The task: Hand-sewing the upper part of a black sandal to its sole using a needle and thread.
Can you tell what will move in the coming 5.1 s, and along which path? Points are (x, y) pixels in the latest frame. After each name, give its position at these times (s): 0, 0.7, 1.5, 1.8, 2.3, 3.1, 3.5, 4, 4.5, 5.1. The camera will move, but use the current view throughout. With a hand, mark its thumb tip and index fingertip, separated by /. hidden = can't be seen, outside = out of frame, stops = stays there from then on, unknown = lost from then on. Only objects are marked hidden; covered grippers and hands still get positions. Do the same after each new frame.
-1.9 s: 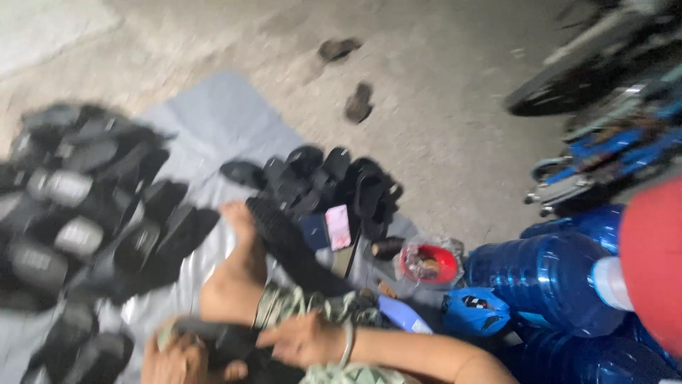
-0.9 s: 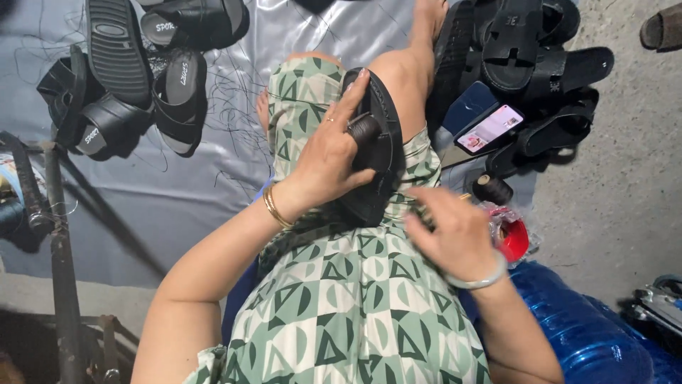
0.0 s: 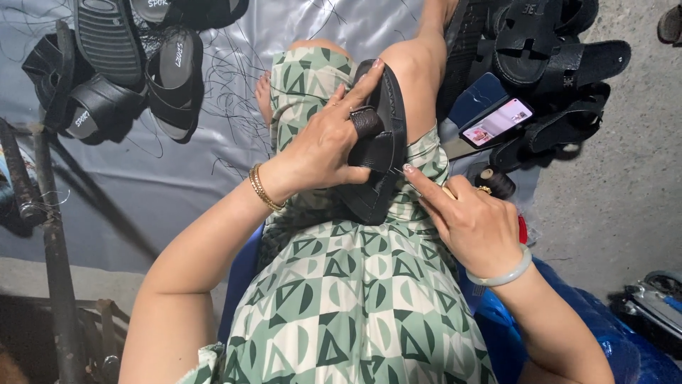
black slide sandal: (377, 144) (379, 143) (386, 153) (389, 152) (385, 154) (374, 165) (370, 164) (367, 155) (362, 150) (362, 150)
wooden-handled sewing awl: (435, 188) (430, 184) (429, 196) (428, 199) (432, 194) (439, 195) (448, 201) (449, 195) (450, 189) (443, 213)
black sewing thread: hidden hidden hidden hidden hidden hidden hidden hidden (342, 124) (331, 105)
left hand: (371, 176)/(334, 163) (378, 181)/(349, 156) (384, 188)/(396, 141) (386, 185)/(391, 127) (376, 171)/(368, 169) (387, 147)/(361, 148) (362, 137)/(350, 135) (375, 132)/(417, 131) (333, 128)/(327, 125) (317, 96)/(312, 101)
right hand: (428, 196)/(410, 171) (422, 196)/(404, 167) (412, 201)/(414, 170) (410, 206)/(420, 175) (424, 199)/(416, 173) (425, 200)/(416, 184) (440, 214)/(422, 175) (514, 209)/(503, 193) (440, 177)/(432, 176) (597, 202)/(608, 190)

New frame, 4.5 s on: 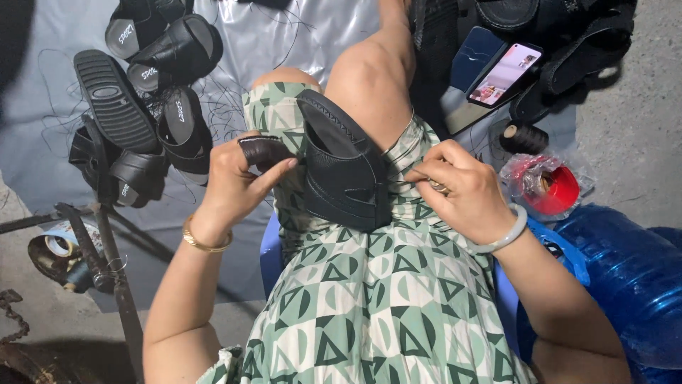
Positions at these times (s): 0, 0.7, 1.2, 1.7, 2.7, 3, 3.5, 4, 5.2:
wooden-handled sewing awl: (433, 186) (439, 207) (442, 221) (457, 191) (419, 191) (417, 189) (405, 188) (400, 200) (529, 214)
black sewing thread: (298, 158) (291, 138) (284, 132) (252, 101) (253, 131) (253, 131) (253, 131) hidden hidden
left hand: (297, 160)/(291, 159) (273, 136)/(271, 142) (260, 114)/(254, 123) (127, 64)/(144, 82) (354, 193)/(345, 149) (356, 191)/(346, 158) (362, 187)/(353, 158) (294, 148)/(280, 136) (324, 143)/(305, 146)
right hand: (420, 175)/(410, 177) (631, 144)/(641, 127) (422, 215)/(429, 221) (439, 157)/(452, 170) (413, 201)/(388, 178) (410, 202)/(385, 177) (391, 203)/(378, 172) (385, 204)/(391, 176) (503, 219)/(503, 198)

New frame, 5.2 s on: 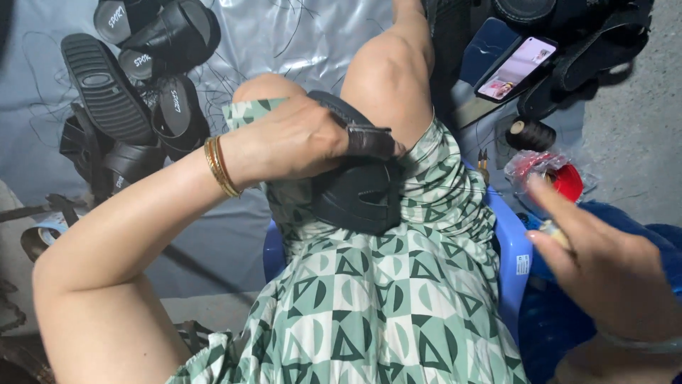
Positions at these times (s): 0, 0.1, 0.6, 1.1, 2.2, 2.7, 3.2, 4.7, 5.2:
wooden-handled sewing awl: (552, 230) (525, 239) (604, 214) outside (452, 188) (435, 196) (423, 198) (429, 205) (427, 198)
black sewing thread: hidden hidden (301, 152) (273, 131) hidden hidden hidden hidden hidden
left hand: (338, 149)/(319, 153) (341, 131)/(318, 142) (299, 158)/(287, 157) (130, 60)/(147, 73) (365, 197)/(331, 138) (356, 195)/(345, 182) (352, 195)/(343, 178) (310, 160)/(300, 151) (341, 158)/(339, 166)
right hand: (524, 233)/(525, 212) (496, 259)/(479, 235) (432, 190)/(417, 181) outside (448, 203)/(428, 176) (423, 208)/(397, 184) (418, 212)/(389, 185) (418, 214)/(407, 178) (419, 207)/(402, 177)

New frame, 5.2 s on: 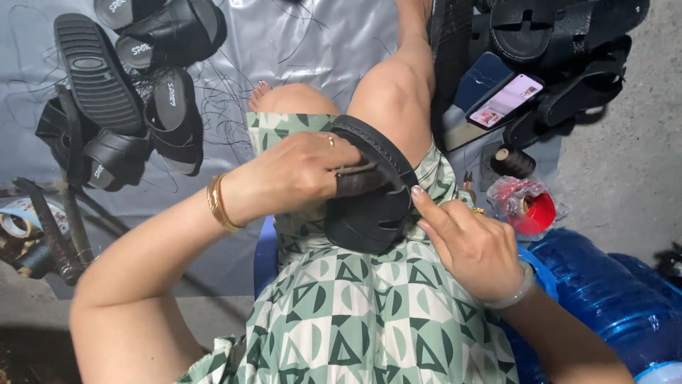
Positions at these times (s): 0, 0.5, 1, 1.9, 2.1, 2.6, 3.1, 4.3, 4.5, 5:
wooden-handled sewing awl: (435, 215) hidden hidden (644, 188) (478, 207) (449, 195) (446, 211) (422, 218) stops
black sewing thread: hidden hidden hidden (292, 134) (305, 130) (295, 127) (286, 131) hidden hidden hidden
left hand: (367, 172)/(363, 180) (359, 172)/(351, 182) (335, 136)/(353, 133) (209, 103)/(211, 117) (192, 66)/(209, 91) outside/(186, 13) (379, 214)/(375, 165) (327, 171)/(319, 165) (328, 188)/(322, 187) (367, 172)/(364, 179)
right hand: (426, 223)/(413, 194) (426, 221)/(409, 198) (478, 220)/(478, 216) outside/(663, 151) (481, 188)/(457, 170) (424, 187)/(438, 200) (436, 223)/(418, 194) (414, 220)/(420, 213) (414, 222)/(424, 196) (411, 220)/(418, 195)

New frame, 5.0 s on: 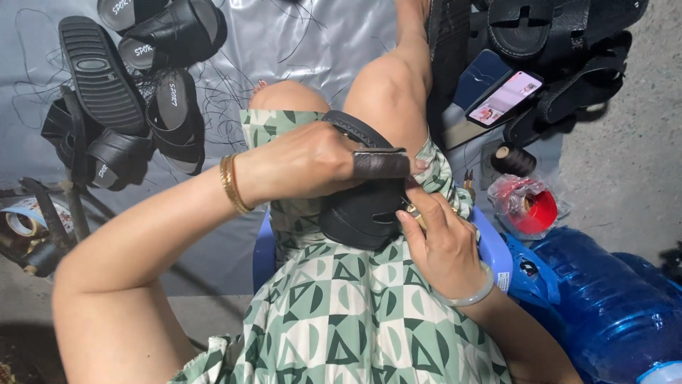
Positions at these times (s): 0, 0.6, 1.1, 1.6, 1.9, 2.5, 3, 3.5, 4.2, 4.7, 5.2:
black slide sandal: (362, 186) (361, 177) (359, 171) (359, 171) (359, 171) (359, 171) (365, 167) (364, 168) (370, 164) (365, 181) (363, 181)
wooden-handled sewing awl: (418, 217) hidden hidden (577, 193) (477, 184) (460, 197) (447, 206) (443, 204) (430, 196) (425, 210) (430, 207)
black sewing thread: hidden hidden (316, 144) (289, 113) (290, 117) hidden hidden hidden hidden hidden hidden
left hand: (358, 167)/(356, 173) (331, 127)/(362, 119) (311, 143)/(293, 150) (188, 66)/(202, 79) (183, 5)/(192, 35) (309, 159)/(256, 82) (372, 204)/(348, 181) (364, 203)/(327, 199) (382, 209)/(350, 186) (347, 182)/(342, 147) (362, 188)/(363, 186)
right hand: (403, 215)/(410, 190) (476, 244)/(461, 239) (422, 197)/(413, 190) (633, 143)/(581, 140) (465, 177)/(461, 193) (461, 198)/(454, 166) (431, 213)/(409, 190) (426, 212)/(403, 189) (421, 207)/(399, 186) (414, 214)/(418, 195) (420, 211)/(413, 179)

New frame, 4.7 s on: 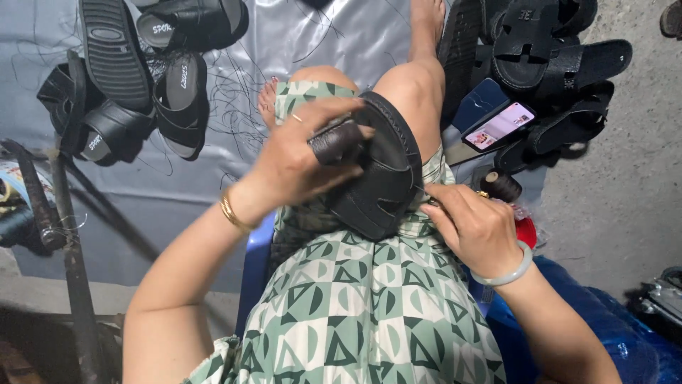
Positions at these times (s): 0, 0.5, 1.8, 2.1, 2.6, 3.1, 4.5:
black slide sandal: (379, 169) (379, 167) (380, 166) (378, 163) (378, 163) (378, 163) (388, 155)
wooden-handled sewing awl: (435, 201) (439, 199) hidden (471, 200) (440, 200) (548, 198) (463, 201)
black sewing thread: hidden hidden hidden (341, 150) (339, 135) (316, 115) hidden
left hand: (366, 164)/(369, 127) (390, 162)/(389, 161) (367, 129)/(357, 133) (332, 145)/(340, 125) (328, 126)/(321, 125) (210, 45)/(234, 64) (388, 191)/(387, 154)
right hand: (423, 203)/(429, 186) (428, 202)/(427, 170) (493, 217)/(473, 212) (452, 190)/(442, 183) (431, 199)/(422, 189) (591, 145)/(543, 146) (466, 207)/(426, 173)

